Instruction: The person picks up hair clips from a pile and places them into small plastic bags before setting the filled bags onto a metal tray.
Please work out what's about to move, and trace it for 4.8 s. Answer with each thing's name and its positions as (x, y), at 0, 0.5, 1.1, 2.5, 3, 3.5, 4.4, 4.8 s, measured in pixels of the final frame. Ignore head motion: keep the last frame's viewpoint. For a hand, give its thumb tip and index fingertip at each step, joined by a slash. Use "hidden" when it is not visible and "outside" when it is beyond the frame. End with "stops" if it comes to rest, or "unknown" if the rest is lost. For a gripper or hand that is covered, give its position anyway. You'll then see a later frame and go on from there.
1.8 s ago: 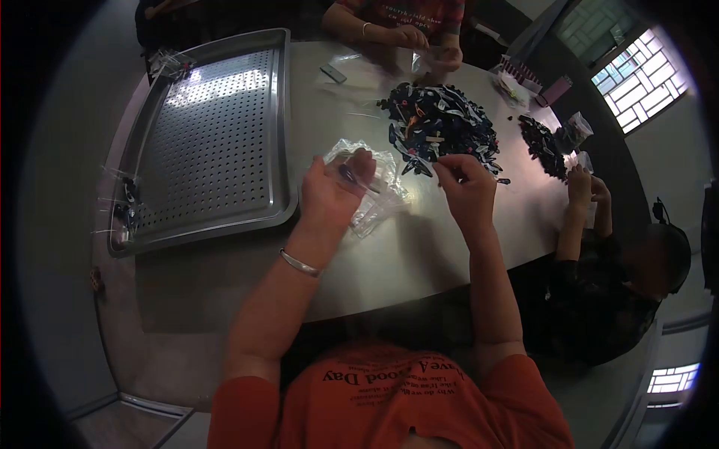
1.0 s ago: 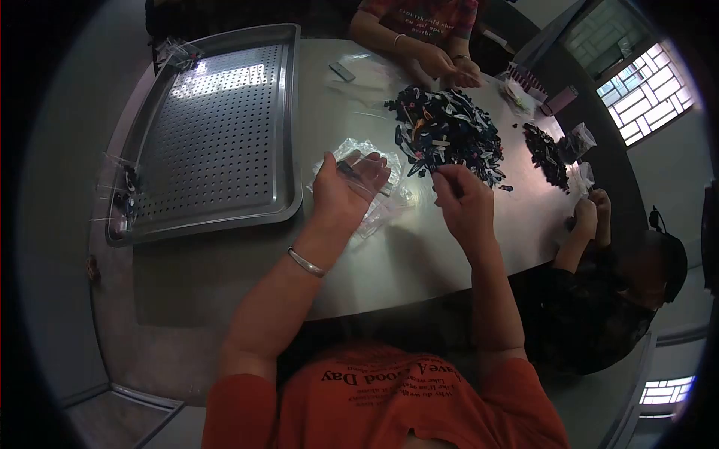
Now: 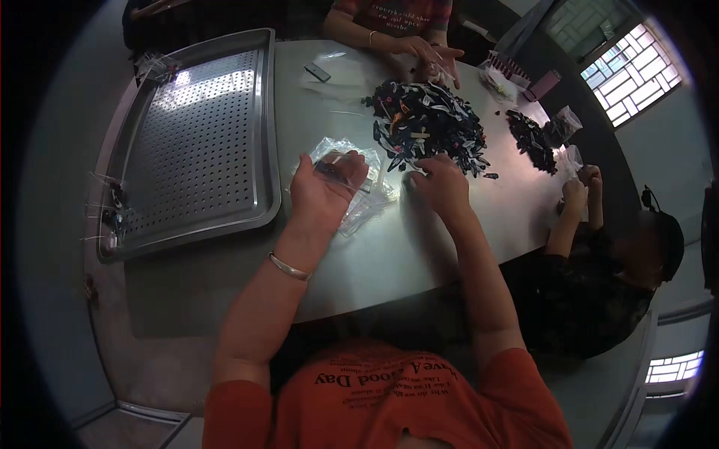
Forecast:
black patterned hair clip: hidden hidden hidden hidden (390, 166) (392, 169) (392, 187) (390, 188)
right hand: (416, 173)/(420, 164) (409, 157)/(410, 156) (400, 178)/(409, 171) (401, 176)/(401, 154) (395, 173)/(393, 158) (389, 179)/(390, 167) (388, 196)/(390, 186) (379, 190)/(376, 178)

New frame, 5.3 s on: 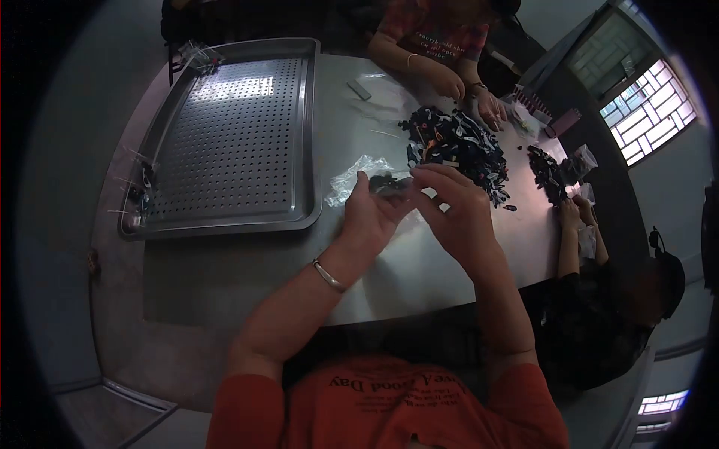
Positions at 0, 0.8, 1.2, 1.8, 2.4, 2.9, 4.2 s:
small clear plastic bag: (392, 186) (423, 199) (399, 201) (169, 168) (140, 182) (145, 170) (145, 170)
left hand: (357, 172)/(396, 171) (397, 170)/(408, 162) (408, 184)/(406, 183) (160, 165)/(157, 172) (133, 202)/(108, 193) (274, 190)/(268, 181) (410, 184)/(406, 171)
right hand: (412, 198)/(415, 183) (456, 182)/(452, 179) (453, 184)/(453, 172) (449, 207)/(449, 201) (446, 209)/(446, 204) (404, 208)/(406, 196) (421, 189)/(412, 186)

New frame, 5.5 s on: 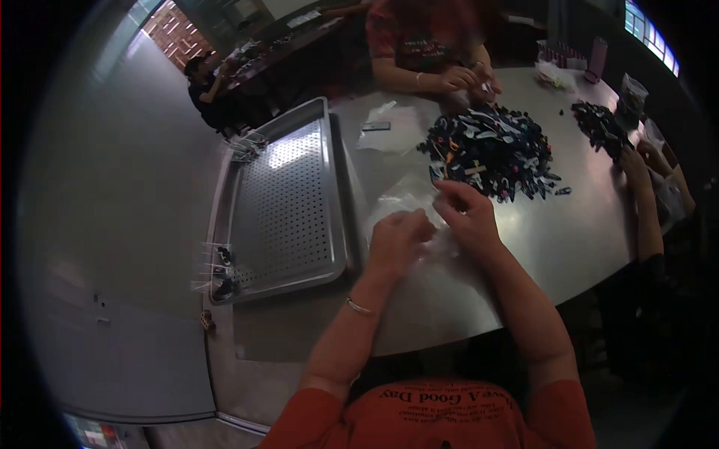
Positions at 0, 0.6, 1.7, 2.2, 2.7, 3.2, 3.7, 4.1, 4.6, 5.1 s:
small clear plastic bag: (429, 213) (421, 228) (416, 229) (420, 233) (402, 223) (406, 223) (409, 227) (410, 229) (408, 228) (415, 229)
dark snap hair clip: hidden hidden hidden hidden hidden (493, 194) (435, 235) (402, 232) (399, 230) (405, 229)
gray hair clip: hidden hidden hidden hidden hidden hidden hidden hidden (481, 206) (405, 214)
left hand: (416, 210)/(423, 222) (416, 218)/(415, 205) (394, 204)/(413, 199) (390, 204)/(407, 197) (375, 203)/(392, 200) (381, 204)/(399, 201) (376, 204)/(400, 203) (380, 209)/(406, 206) (376, 209)/(401, 205) (384, 211)/(410, 206)
right hand: (439, 206)/(437, 186) (430, 217)/(429, 209) (426, 221)/(426, 212) (425, 222)/(425, 214) (510, 178)/(514, 171) (489, 197)/(498, 195) (458, 236)/(454, 233) (455, 209)/(457, 204) (486, 213)/(491, 211) (428, 235)/(426, 233)

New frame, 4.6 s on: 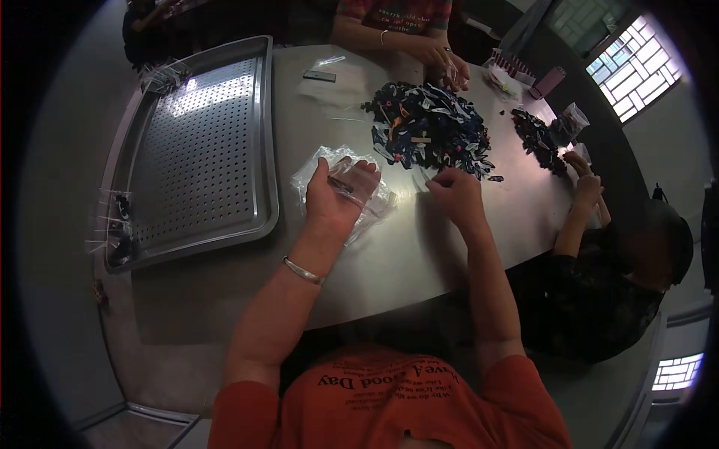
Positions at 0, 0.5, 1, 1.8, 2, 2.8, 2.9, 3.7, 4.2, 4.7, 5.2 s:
small clear plastic bag: (353, 184) (360, 187) (348, 178) (365, 186) (362, 183) (362, 183) (362, 183) (350, 183) (342, 171) (357, 173) (353, 171)
gray hair clip: (426, 175) (350, 170) (340, 165) hidden hidden hidden hidden hidden hidden hidden hidden
small hair clip: hidden hidden (388, 157) (375, 185) hidden hidden hidden hidden hidden hidden hidden
hair clip with pink decoration: hidden hidden hidden hidden hidden (414, 163) (407, 160) (374, 192) (359, 180) (345, 170) (345, 168)
left hand: (319, 159)/(350, 159) (327, 162)/(357, 161) (319, 159)/(347, 158) (333, 165)/(363, 167) (324, 165)/(352, 163) (324, 163)/(354, 163) (324, 162)/(354, 162) (320, 163)/(353, 160) (319, 164)/(352, 158) (334, 157)/(355, 155) (336, 155)/(353, 154)
right hand: (432, 183)/(435, 182) (386, 193)/(386, 191) (393, 162)/(394, 159) (385, 197)/(389, 191) (429, 176)/(436, 167) (415, 168)/(417, 161) (407, 162)/(410, 153) (384, 199)/(376, 186) (398, 159)/(398, 143) (432, 172)/(436, 163) (436, 173)/(437, 166)

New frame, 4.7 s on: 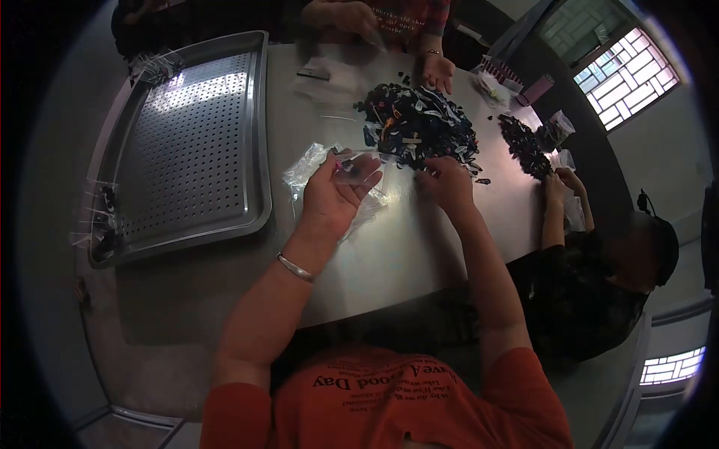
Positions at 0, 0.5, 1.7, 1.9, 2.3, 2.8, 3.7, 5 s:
small clear plastic bag: (357, 167) (360, 166) (354, 169) (283, 174) (129, 156) (107, 174) stops
hair clip with pink decoration: (339, 166) (340, 165) hidden hidden (134, 165) (116, 175) hidden hidden
left hand: (330, 153)/(351, 152) (332, 151)/(348, 150) (348, 171)/(345, 161) (272, 153)/(275, 149) (121, 145)/(120, 148) (82, 160)/(76, 156) (335, 195)/(325, 192) (386, 164)/(372, 145)
right hand: (423, 173)/(427, 164) (428, 173)/(429, 166) (367, 140)/(359, 110) (366, 132)/(367, 101) (381, 187)/(379, 173) (382, 189)/(379, 181) (359, 194)/(363, 181) (395, 169)/(388, 165)

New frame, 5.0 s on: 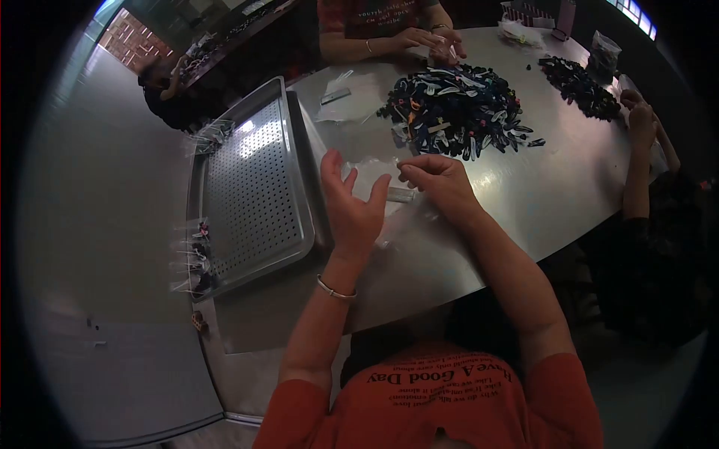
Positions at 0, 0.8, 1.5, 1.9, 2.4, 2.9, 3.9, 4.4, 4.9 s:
small clear plastic bag: (376, 177) (379, 170) (376, 184) (385, 192) (371, 191) (377, 192) (365, 188) stops
dark blue hair clip: hidden hidden hidden hidden hidden hidden hidden (371, 196) (355, 190)
left hand: (383, 172)/(363, 160) (373, 180)/(378, 192) (360, 179)/(364, 180) (357, 177)/(378, 170) (346, 171)/(374, 170) (351, 165)/(372, 167) (331, 170)/(355, 168) (325, 174)/(359, 167) (326, 180)/(357, 170)
right hand: (405, 170)/(401, 167) (408, 169)/(403, 164) (399, 185)/(400, 185) (397, 193)/(384, 173) (378, 220)/(367, 206) (389, 218)/(373, 202) (427, 153)/(435, 151) (383, 199)/(377, 193) (421, 151)/(421, 144)

